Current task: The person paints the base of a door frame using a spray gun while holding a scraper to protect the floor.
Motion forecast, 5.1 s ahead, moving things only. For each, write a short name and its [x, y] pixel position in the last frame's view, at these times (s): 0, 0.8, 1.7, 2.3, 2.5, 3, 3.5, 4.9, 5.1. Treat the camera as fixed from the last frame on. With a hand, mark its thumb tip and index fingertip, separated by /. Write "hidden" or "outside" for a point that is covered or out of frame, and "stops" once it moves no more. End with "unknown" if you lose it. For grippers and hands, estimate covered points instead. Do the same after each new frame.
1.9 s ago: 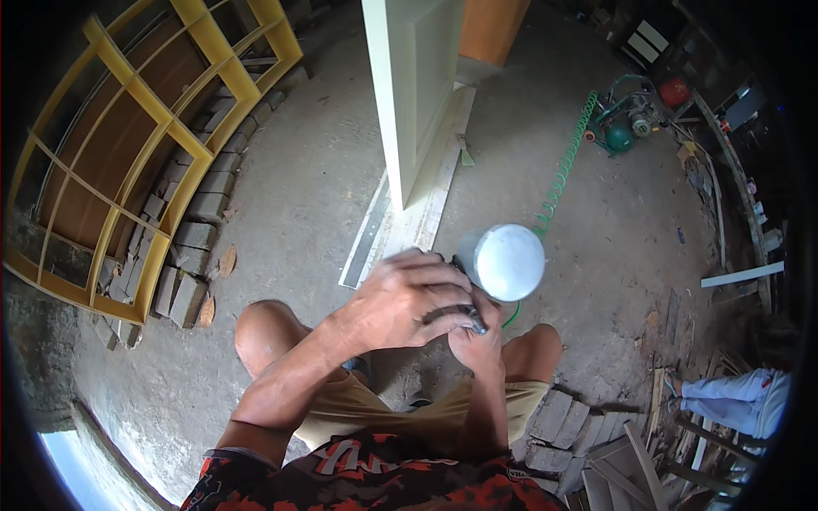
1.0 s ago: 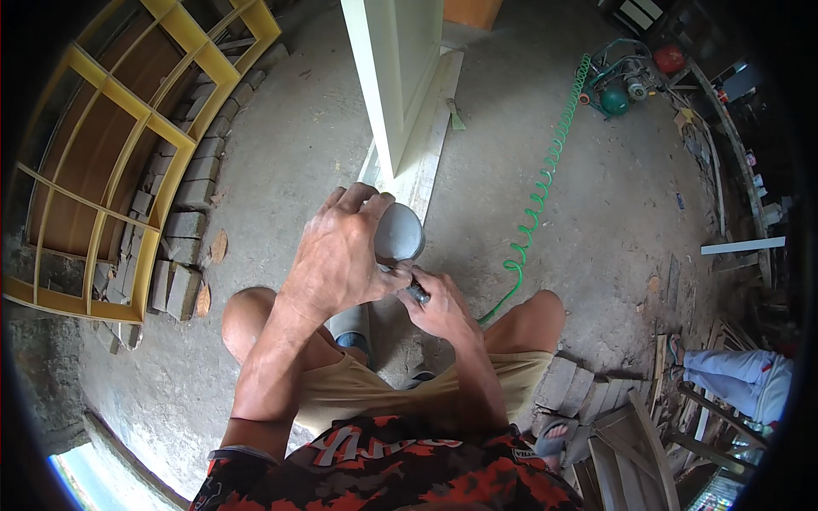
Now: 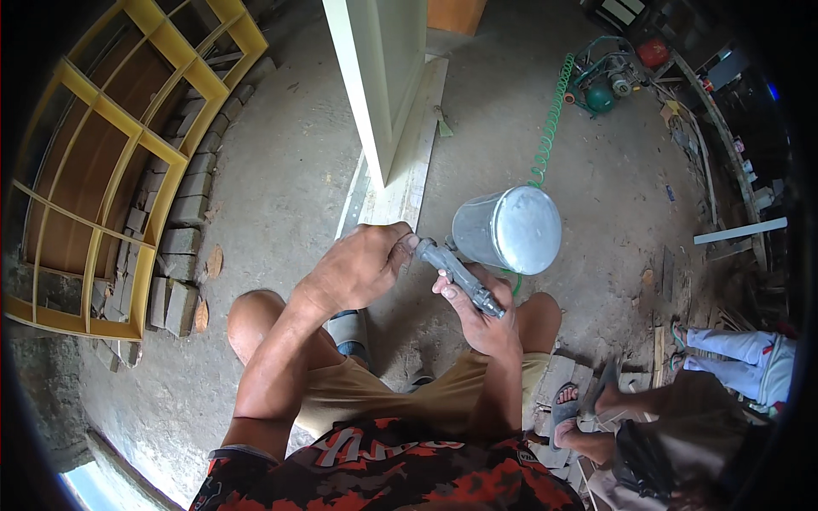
metal spray gun with paint cup: [486, 245] [504, 257] [505, 125] [517, 75] [510, 82] [528, 87] [534, 59] [494, 69] [504, 68]
left hand: [405, 245]/[402, 252] [432, 239]/[416, 274] [430, 126]/[447, 132] [429, 154]/[429, 149] [452, 154]/[457, 147] [506, 183]/[487, 179] [464, 155]/[450, 153] [513, 143]/[501, 143] [514, 147]/[503, 146]
right hand: [443, 285]/[444, 282] [461, 300]/[457, 291] [463, 158]/[467, 157] [492, 101]/[488, 106] [496, 107]/[492, 109] [530, 109]/[526, 110] [533, 78]/[526, 82] [497, 84]/[494, 88] [505, 82]/[501, 86]

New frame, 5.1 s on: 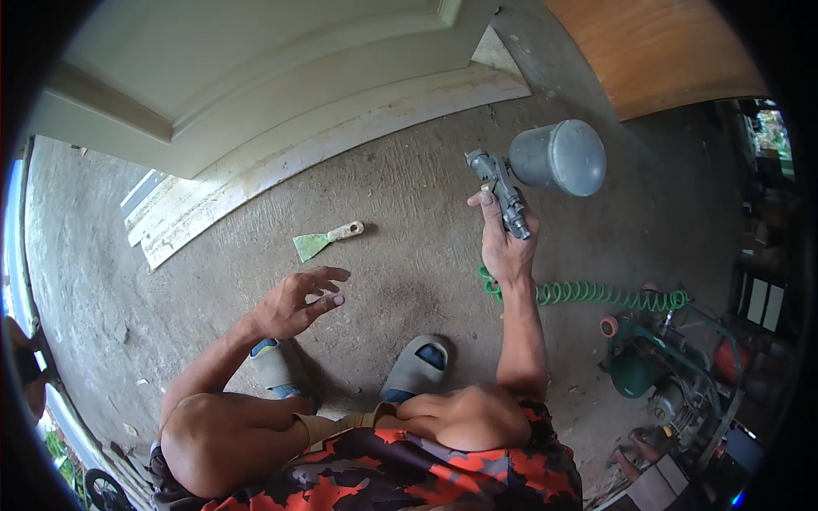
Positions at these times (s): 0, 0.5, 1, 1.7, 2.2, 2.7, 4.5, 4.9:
metal spray gun with paint cup: [530, 169] [522, 79] [460, 114] [535, 94] [506, 93] [389, 125] [451, 103] [519, 95]
left hand: [341, 302]/[346, 277] [277, 317]/[279, 310] [282, 322]/[285, 317] [286, 332]/[287, 323] [284, 337]/[286, 327] [285, 329]/[288, 321] [296, 357]/[292, 353] [298, 360]/[296, 356]
right hand: [486, 194]/[481, 193] [476, 115]/[475, 123] [418, 137]/[416, 149] [502, 95]/[495, 108] [473, 99]/[473, 117] [352, 156]/[360, 156] [411, 119]/[413, 132] [487, 97]/[485, 120]

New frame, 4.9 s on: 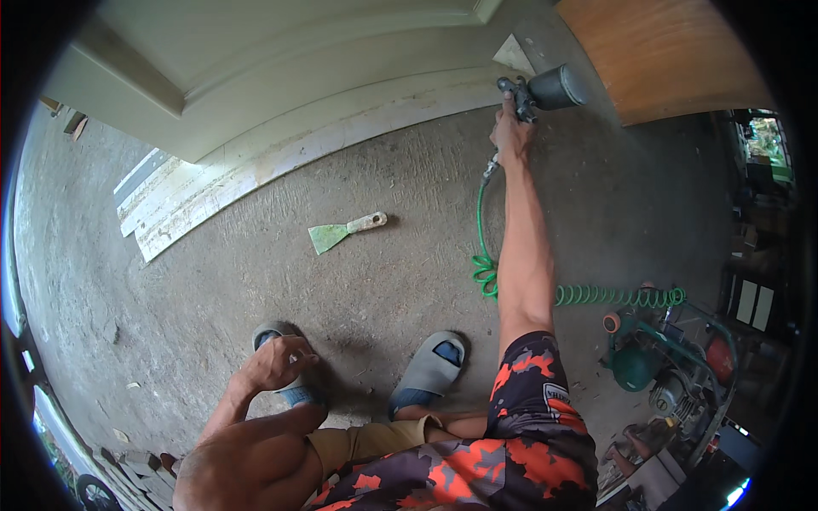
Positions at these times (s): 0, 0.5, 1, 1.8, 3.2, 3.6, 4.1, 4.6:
metal spray gun with paint cup: [537, 93] [535, 92] [374, 118] [209, 168] [563, 80] [487, 86] [281, 131] [196, 162]
right hand: [505, 94]/[503, 116] [498, 96]/[492, 100] [332, 150]/[339, 143] [190, 222]/[210, 224] [525, 78]/[523, 83] [450, 98]/[450, 119] [245, 179]/[256, 183] [178, 221]/[197, 219]

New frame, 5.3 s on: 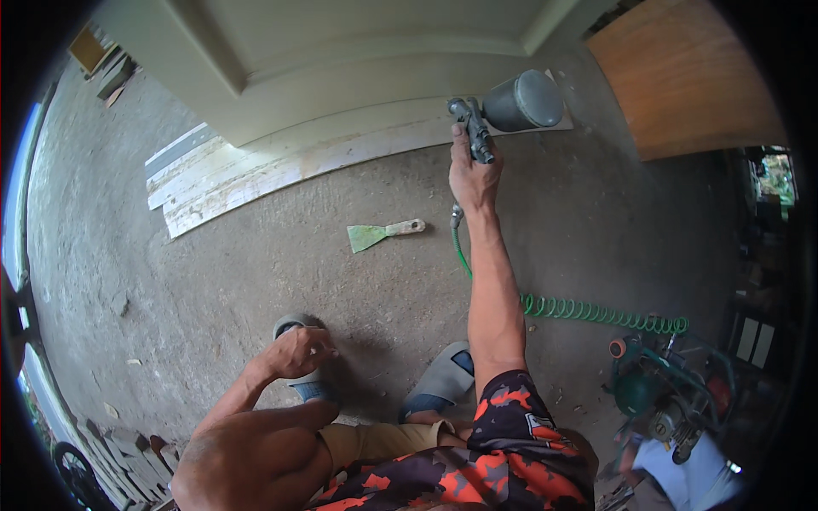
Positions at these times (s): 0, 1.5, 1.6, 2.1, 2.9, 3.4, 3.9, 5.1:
metal spray gun with paint cup: [498, 112] [349, 134] [305, 145] [302, 151] [569, 129] [598, 128] [434, 123] [487, 66]
right hand: [456, 129]/[457, 129] [300, 169]/[303, 172] [262, 184]/[270, 191] [258, 189]/[268, 184] [539, 123]/[530, 141] [563, 117]/[554, 120] [379, 140]/[379, 154] [439, 90]/[438, 93]

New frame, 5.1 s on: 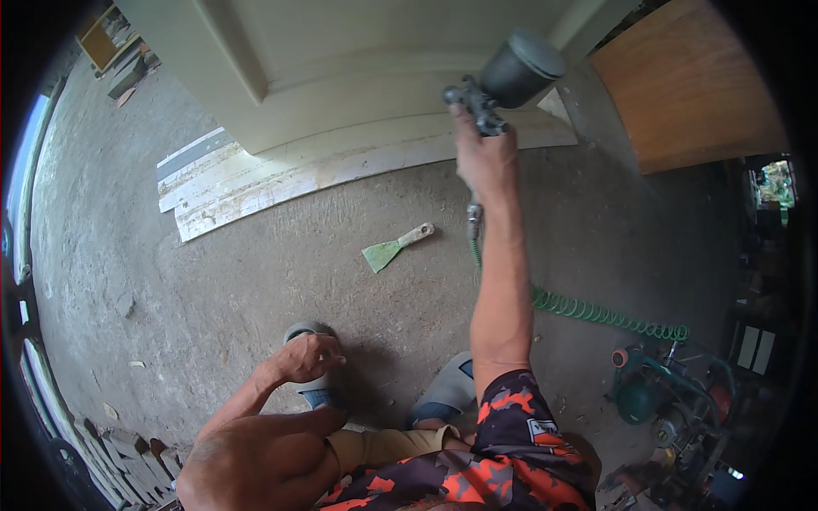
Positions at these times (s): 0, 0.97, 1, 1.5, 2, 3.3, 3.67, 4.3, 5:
metal spray gun with paint cup: [501, 86] [524, 67] [507, 62] [268, 91] [421, 89] [528, 100] [319, 107] [306, 126] [589, 123]
right hand: [456, 107]/[454, 110] [484, 93]/[482, 100] [471, 93]/[469, 100] [241, 154]/[245, 153] [371, 129]/[370, 115] [475, 112]/[473, 123] [269, 152]/[280, 162] [263, 168]/[273, 162] [549, 118]/[554, 110]

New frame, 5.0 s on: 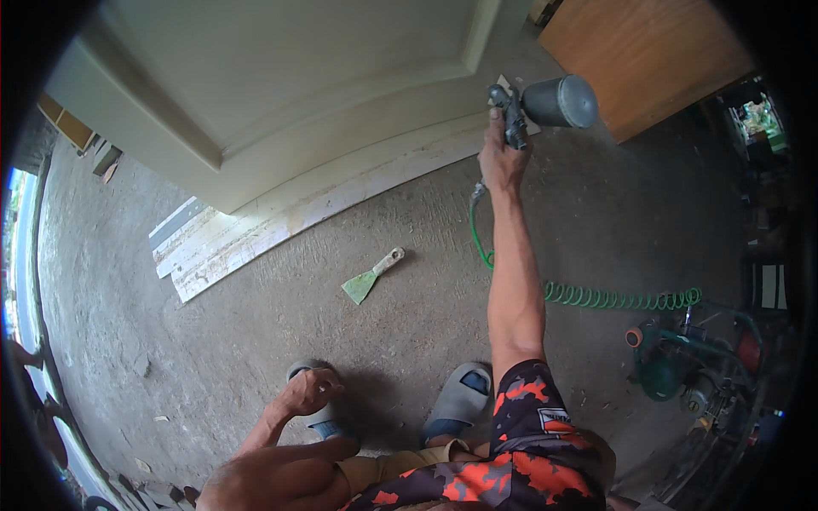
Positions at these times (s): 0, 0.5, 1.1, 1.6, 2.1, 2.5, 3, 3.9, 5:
metal spray gun with paint cup: [534, 107] [584, 129] [380, 223] [339, 294] [314, 303] [292, 314] [277, 327] [266, 326] [263, 323]
left hand: [339, 391]/[335, 386] [335, 386]/[334, 381] [307, 381]/[310, 378] [311, 402]/[310, 401] [297, 402]/[294, 405] [255, 354]/[253, 344] [250, 340]/[262, 336] stops
right hand: [492, 114]/[496, 105] [543, 128]/[538, 123] [351, 264]/[352, 257] [317, 336]/[313, 322] [306, 351]/[291, 344] [284, 355]/[282, 346] [290, 363]/[275, 343] [301, 363]/[275, 335] [285, 360]/[275, 337]

